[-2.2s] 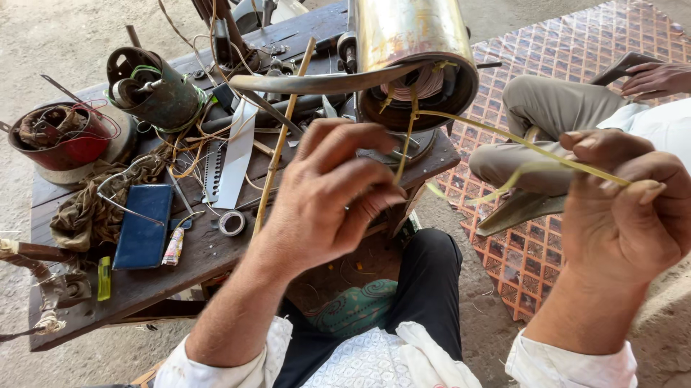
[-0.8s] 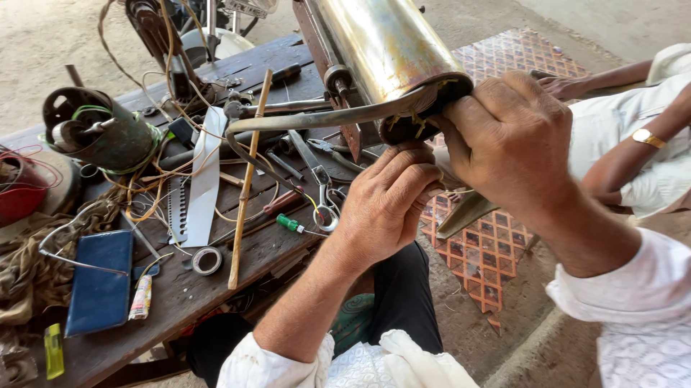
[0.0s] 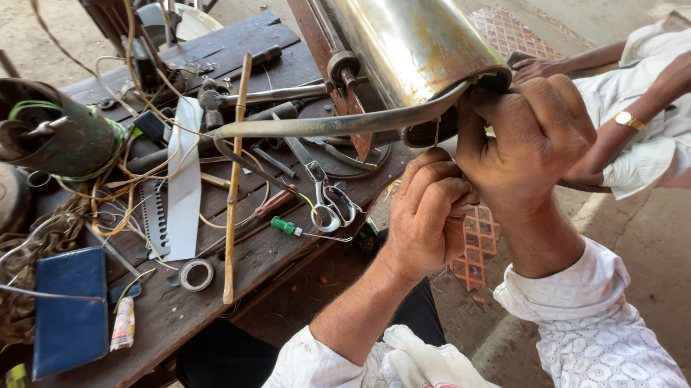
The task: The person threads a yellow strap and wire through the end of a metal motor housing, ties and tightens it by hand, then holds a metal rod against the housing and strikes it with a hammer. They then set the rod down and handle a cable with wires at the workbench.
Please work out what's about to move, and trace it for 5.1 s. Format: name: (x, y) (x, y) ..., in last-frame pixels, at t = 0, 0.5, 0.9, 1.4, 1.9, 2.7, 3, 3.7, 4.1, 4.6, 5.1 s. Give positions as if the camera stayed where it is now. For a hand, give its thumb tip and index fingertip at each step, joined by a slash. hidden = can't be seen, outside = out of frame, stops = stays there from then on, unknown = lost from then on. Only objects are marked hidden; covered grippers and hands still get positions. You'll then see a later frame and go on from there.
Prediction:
yellow strap: (437, 135) (399, 131) (373, 129) (428, 127) (436, 197) (410, 181) (398, 192) (444, 178) (473, 151) (432, 155) (313, 337)
large metal scissors: (315, 175) (315, 175) (315, 175) (315, 175) (315, 175) (322, 165) (356, 184) (400, 271) (364, 259) (352, 244) (396, 285)
left hand: (476, 189)/(465, 182) (468, 174)/(457, 157) (446, 158)/(435, 157) (447, 171)/(437, 172) (425, 186)/(422, 195) (395, 209)/(368, 178) (402, 224)/(392, 205) (452, 201)/(433, 209) (491, 159)/(461, 177) (436, 163)/(415, 178) (210, 326)/(230, 324)
right hand: (474, 98)/(483, 109) (472, 83)/(490, 106) (434, 78)/(477, 92) (460, 75)/(477, 93) (427, 241)/(422, 237) (353, 216)/(358, 192) (384, 223)/(395, 210) (469, 319)/(419, 312) (462, 310)/(403, 313) (444, 289)/(394, 312) (428, 323)/(433, 307)

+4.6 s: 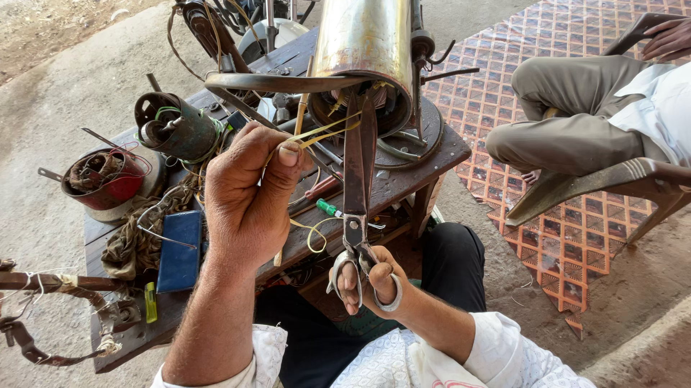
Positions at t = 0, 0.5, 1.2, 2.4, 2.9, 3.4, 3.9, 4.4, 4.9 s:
yellow strap: (308, 138) (289, 305) (327, 176) (360, 187) (371, 309) (382, 330) (332, 262) (346, 266) (360, 270)
large metal scissors: (355, 228) (403, 275) (356, 179) (355, 170) stops
left hand: (298, 144)/(303, 158) (194, 266)/(215, 270) (308, 199)/(266, 152) (311, 214)/(281, 157) (300, 319)/(318, 323) (288, 311)/(319, 314) (284, 266)/(267, 248) (302, 259)/(298, 250) (285, 243)/(278, 235)
right hand: (390, 272)/(352, 288) (403, 310)/(418, 298) (360, 208)/(363, 195) (379, 172)/(383, 139) (382, 315)/(380, 299) (392, 316)/(395, 310) (400, 246)/(397, 234) (391, 243)/(392, 236) (405, 208)/(410, 204)

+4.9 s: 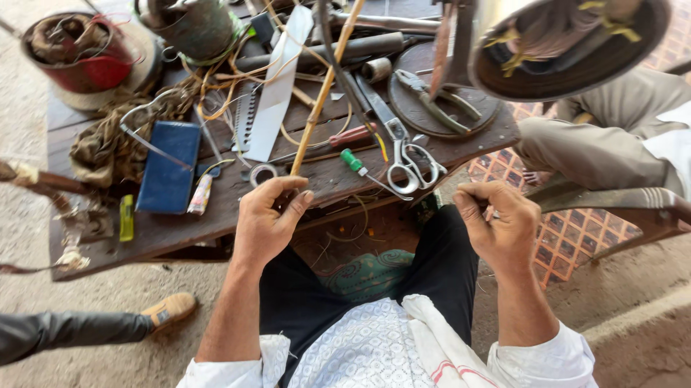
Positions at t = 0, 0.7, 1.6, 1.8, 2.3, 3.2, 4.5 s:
shiny metal motor housing with cable: (567, 38) (567, 38) (586, 4) outside outside outside (426, 37)
thick grey metal rod: (318, 54) (318, 54) (318, 54) (318, 54) (310, 51) outside (284, 277)
left hand: (308, 195)/(302, 184) (348, 187)/(343, 172) (336, 103)/(327, 87) (363, 60)/(361, 47) (376, 24)/(377, 18) outside (223, 232)/(225, 213)
right hand: (460, 191)/(467, 189) (553, 112)/outside (582, 77)/(644, 2) (575, 10)/outside outside outside (314, 352)/(282, 339)

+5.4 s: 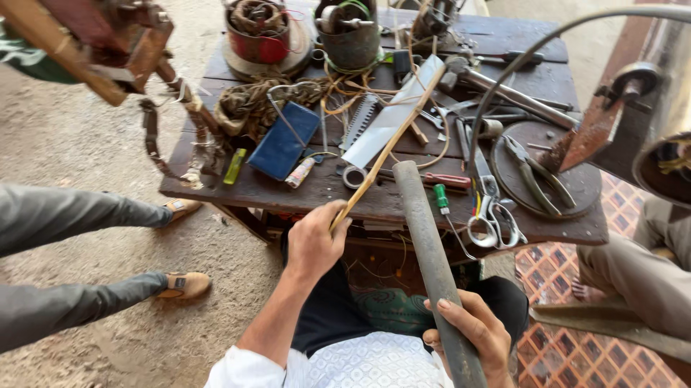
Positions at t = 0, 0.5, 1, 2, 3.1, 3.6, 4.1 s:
thick grey metal rod: (437, 275) (332, 231) (288, 299) (232, 272) (448, 357) (641, 359) (646, 353)
thin bamboo stick: (383, 156) (359, 148) (374, 142) (381, 120) (375, 118) stops
pliers with dark handles: (536, 172) (536, 172) (536, 172) (536, 172) (523, 180) (620, 244) outside
left hand: (347, 221)/(344, 205) (315, 216)/(299, 197) (334, 270)/(322, 244) (221, 299)/(264, 244) outside outside outside
right hand: (424, 325)/(443, 300) (324, 291)/(318, 250) (398, 289)/(408, 253) (326, 212)/(325, 165) (517, 201)/(540, 202) (649, 354)/(622, 345) outside

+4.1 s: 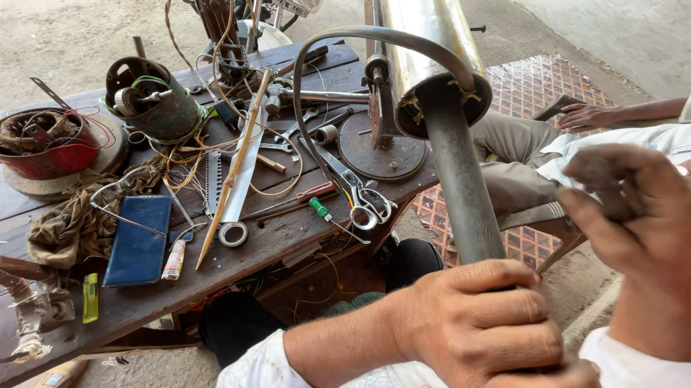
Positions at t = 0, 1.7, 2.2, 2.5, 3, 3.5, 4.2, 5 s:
thick grey metal rod: (472, 221) (420, 188) (428, 189) (432, 190) (438, 191) (487, 218) (488, 241) (463, 232)
pliers with dark handles: (607, 185) (368, 169) stops
ball-peen hammer: (313, 96) (313, 96) (313, 96) (318, 76) (457, 145) (635, 186) (673, 204) (525, 109)
left hand: (550, 354)/(561, 359) (439, 306)/(447, 294) unknown
right hand: (566, 197)/(596, 147) (386, 112)/(397, 86) (366, 67)/(382, 52) (368, 58)/(381, 48) (440, 139)/(446, 139) (577, 187)/(589, 196) (620, 188)/(629, 200) (575, 136)/(611, 129)

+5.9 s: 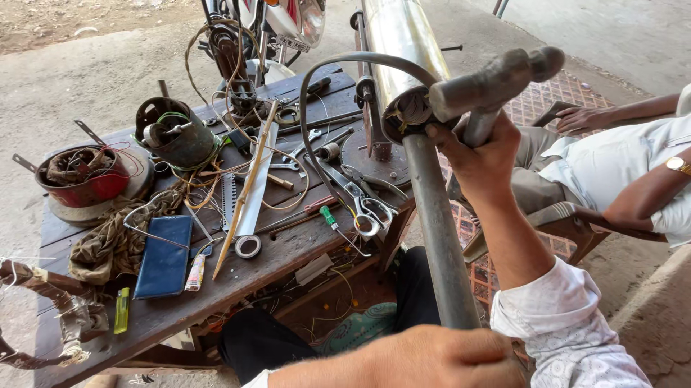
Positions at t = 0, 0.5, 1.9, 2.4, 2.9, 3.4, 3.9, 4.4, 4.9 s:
shiny metal motor housing with cable: (405, 56) (405, 56) (391, 56) (404, 64) (404, 64) (404, 64) (404, 64) (410, 51) (421, 63)
thick grey metal rod: (443, 248) (431, 197) (428, 243) (414, 214) (413, 193) (429, 205) (458, 248) (444, 249) (455, 222)
ball-peen hammer: (491, 97) (590, 63) (432, 88) (609, 50) (505, 37) (521, 75) (534, 105) (437, 98) (510, 58)
left hand: (484, 371)/(489, 366) (524, 310)/(470, 300) (451, 375)/(469, 368) (448, 334)/(454, 334) (472, 304)/(445, 302) (491, 330)/(452, 321) (494, 381)/(497, 377) (475, 384)/(487, 377) (564, 339)/(497, 332)
right hand: (435, 127)/(454, 120) (520, 76)/(533, 95) (436, 107)/(443, 85) (551, 82)/(552, 71) (513, 94)/(505, 83) (516, 99)/(509, 76) (469, 124)/(482, 120) (449, 118)/(452, 97) (505, 93)/(517, 82)

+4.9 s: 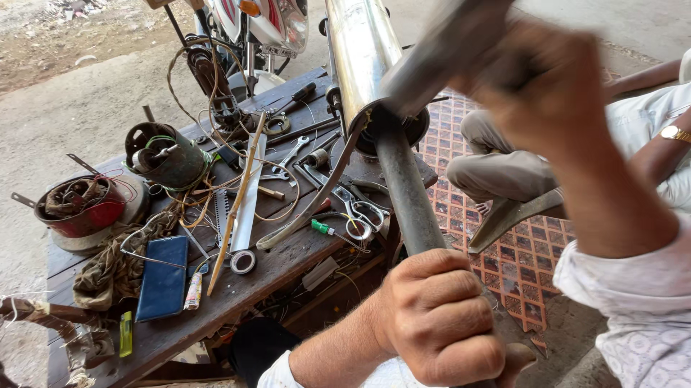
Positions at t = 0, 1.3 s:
thick grey metal rod: (419, 232) (413, 292)
ball-peen hammer: (464, 54) (439, 119)
left hand: (535, 349)/(466, 345) outside
right hand: (467, 89)/(478, 76) (409, 140)/(421, 121)

